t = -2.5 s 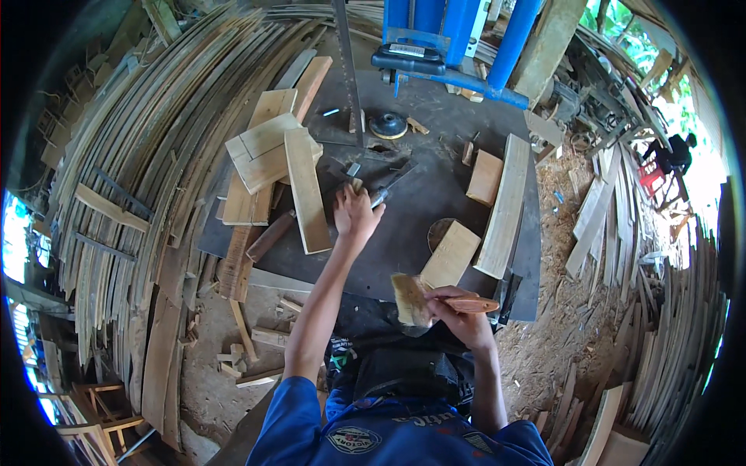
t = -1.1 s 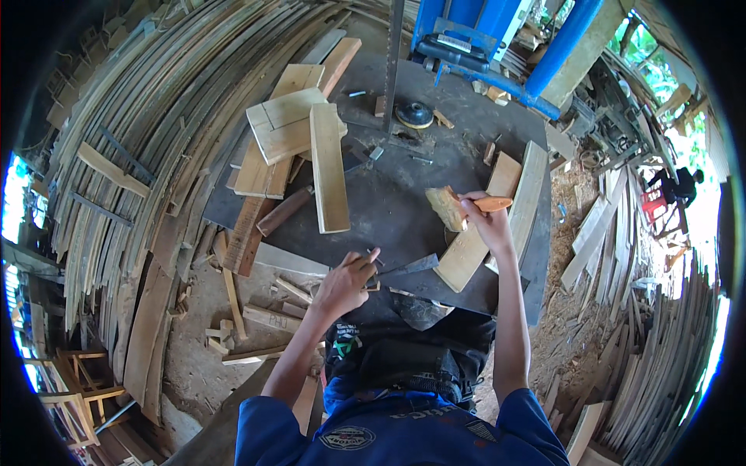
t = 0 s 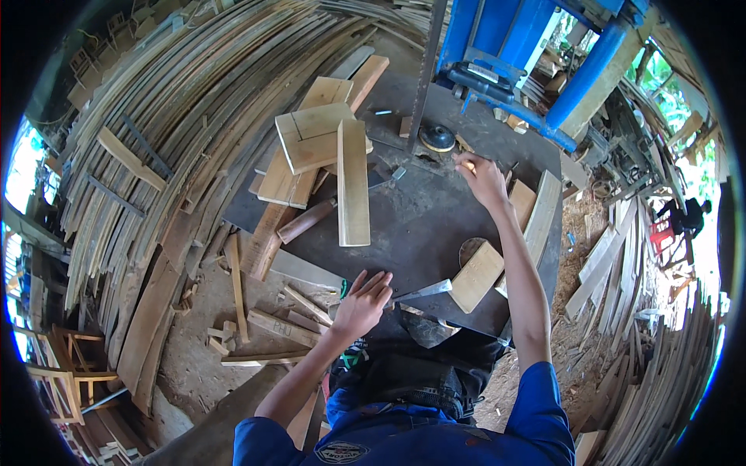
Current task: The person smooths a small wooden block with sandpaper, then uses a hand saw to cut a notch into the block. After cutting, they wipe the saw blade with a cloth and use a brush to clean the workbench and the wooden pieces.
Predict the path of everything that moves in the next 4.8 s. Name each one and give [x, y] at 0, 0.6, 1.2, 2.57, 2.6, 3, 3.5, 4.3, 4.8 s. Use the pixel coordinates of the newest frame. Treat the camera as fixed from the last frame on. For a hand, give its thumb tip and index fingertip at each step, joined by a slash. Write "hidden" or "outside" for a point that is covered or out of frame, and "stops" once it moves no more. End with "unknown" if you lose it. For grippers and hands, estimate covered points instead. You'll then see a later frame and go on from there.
wide brush with orange handle: [469, 167] [427, 199] [394, 238] [487, 293] [477, 292] [415, 329] [409, 281] [428, 305] [382, 197]
chisel with wooden handle: [403, 297] [409, 304] [415, 304] [446, 198] [438, 195] [447, 200] stops
long thick wooden beam: [353, 183] [353, 183] [353, 183] [353, 183] [353, 183] [353, 183] [359, 186] [360, 207] [227, 265]
left hand: [379, 306]/[385, 292] [391, 301]/[392, 293] [403, 301]/[406, 289] [464, 215]/[469, 190] [459, 207]/[462, 183] [379, 197]/[355, 158] [362, 217]/[327, 177] [354, 243]/[324, 223] [245, 310]/[238, 290]
right hand: [457, 167]/[458, 161] [421, 198]/[418, 194] [394, 240]/[389, 236] [489, 297]/[491, 290] [476, 303]/[478, 296] [421, 322]/[417, 316] [399, 304]/[396, 299] [427, 322]/[428, 308] [370, 214]/[368, 209]

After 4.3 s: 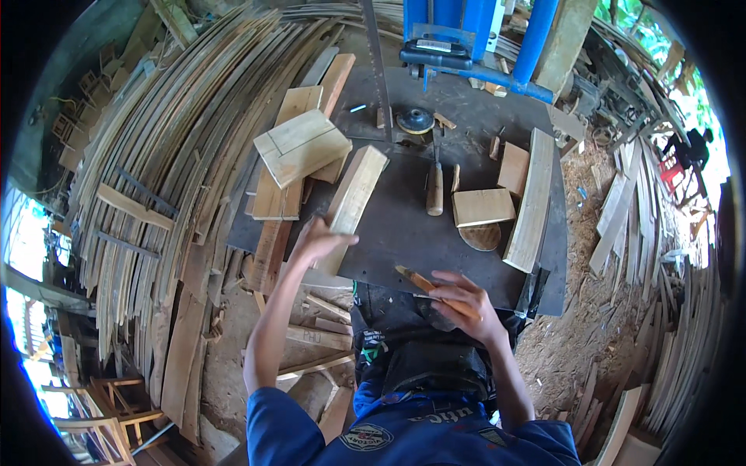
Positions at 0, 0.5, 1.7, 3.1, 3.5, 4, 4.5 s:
wide brush with orange handle: [431, 290] [370, 191] [421, 267] [482, 288] [493, 292] [535, 302] [488, 279]
long thick wooden beam: [351, 206] [229, 286] [273, 263] [352, 205] [354, 215] stops
left hand: [353, 241]/[323, 228] [258, 325]/[251, 308] [293, 307]/[288, 289] [340, 243]/[317, 204] [348, 238]/[328, 206] stops
right hand: [434, 307]/[432, 293] [361, 211]/[358, 206] [415, 309]/[406, 300] [514, 297]/[505, 294] [538, 307]/[522, 309] [558, 279]/[545, 289] [447, 308]/[459, 311]

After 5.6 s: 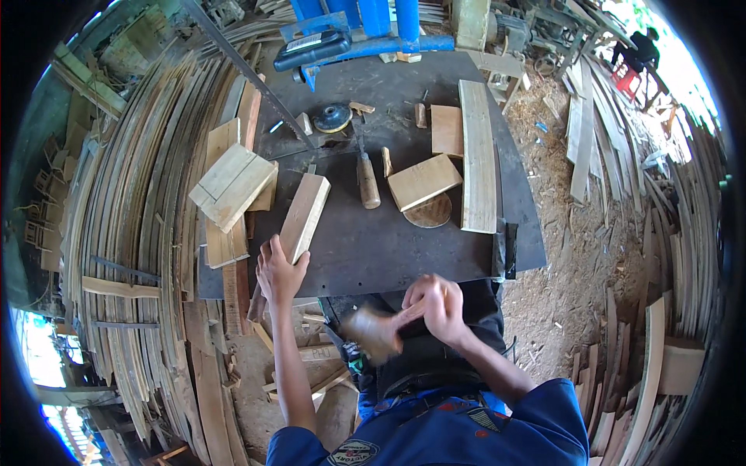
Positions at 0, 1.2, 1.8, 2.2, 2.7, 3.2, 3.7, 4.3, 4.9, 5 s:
wide brush with orange handle: [385, 327] [495, 180] [504, 192] stops
small wooden cube: hidden hidden [421, 47] [414, 59] [405, 75] [385, 200] [365, 256] stops
left hand: [305, 253]/[277, 235] [324, 256]/[317, 236] [406, 90]/[405, 83] [412, 53]/[393, 41] [387, 67]/[395, 71] [398, 226]/[378, 186] [379, 268]/[344, 235] [382, 266]/[365, 247] stops
right hand: [421, 290]/[416, 299] [507, 177]/[508, 173] [491, 137]/[507, 149] [494, 140]/[509, 153] [495, 137]/[509, 151] [500, 134]/[515, 139] [446, 145]/[426, 102] [446, 116]/[443, 90] [437, 123]/[448, 98] [446, 124]/[463, 106]

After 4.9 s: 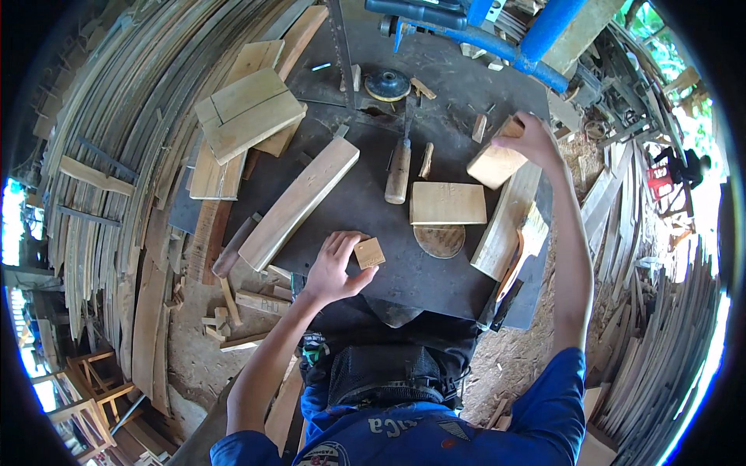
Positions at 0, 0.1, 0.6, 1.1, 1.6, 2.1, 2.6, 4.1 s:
small wooden cube: [368, 253] [368, 254] [382, 265] [377, 261] [376, 274] [372, 275] [376, 282] hidden
reddish-brown flat wooden block: [499, 155] [506, 153] [454, 276] [422, 262] [420, 281] [416, 284] [418, 274] [419, 274]
left hand: [372, 266]/[364, 239] [373, 268]/[365, 239] [359, 286]/[352, 231] [374, 277]/[375, 244] [387, 287]/[373, 263] [368, 288]/[369, 272] [368, 278]/[368, 270] [374, 284]/[372, 266]
right hand: [494, 144]/[514, 124] [507, 152]/[530, 143] [485, 275]/[475, 275] [439, 256]/[446, 242] [422, 318]/[456, 272] [429, 319]/[450, 267] [436, 305]/[450, 249] [437, 308]/[452, 252]

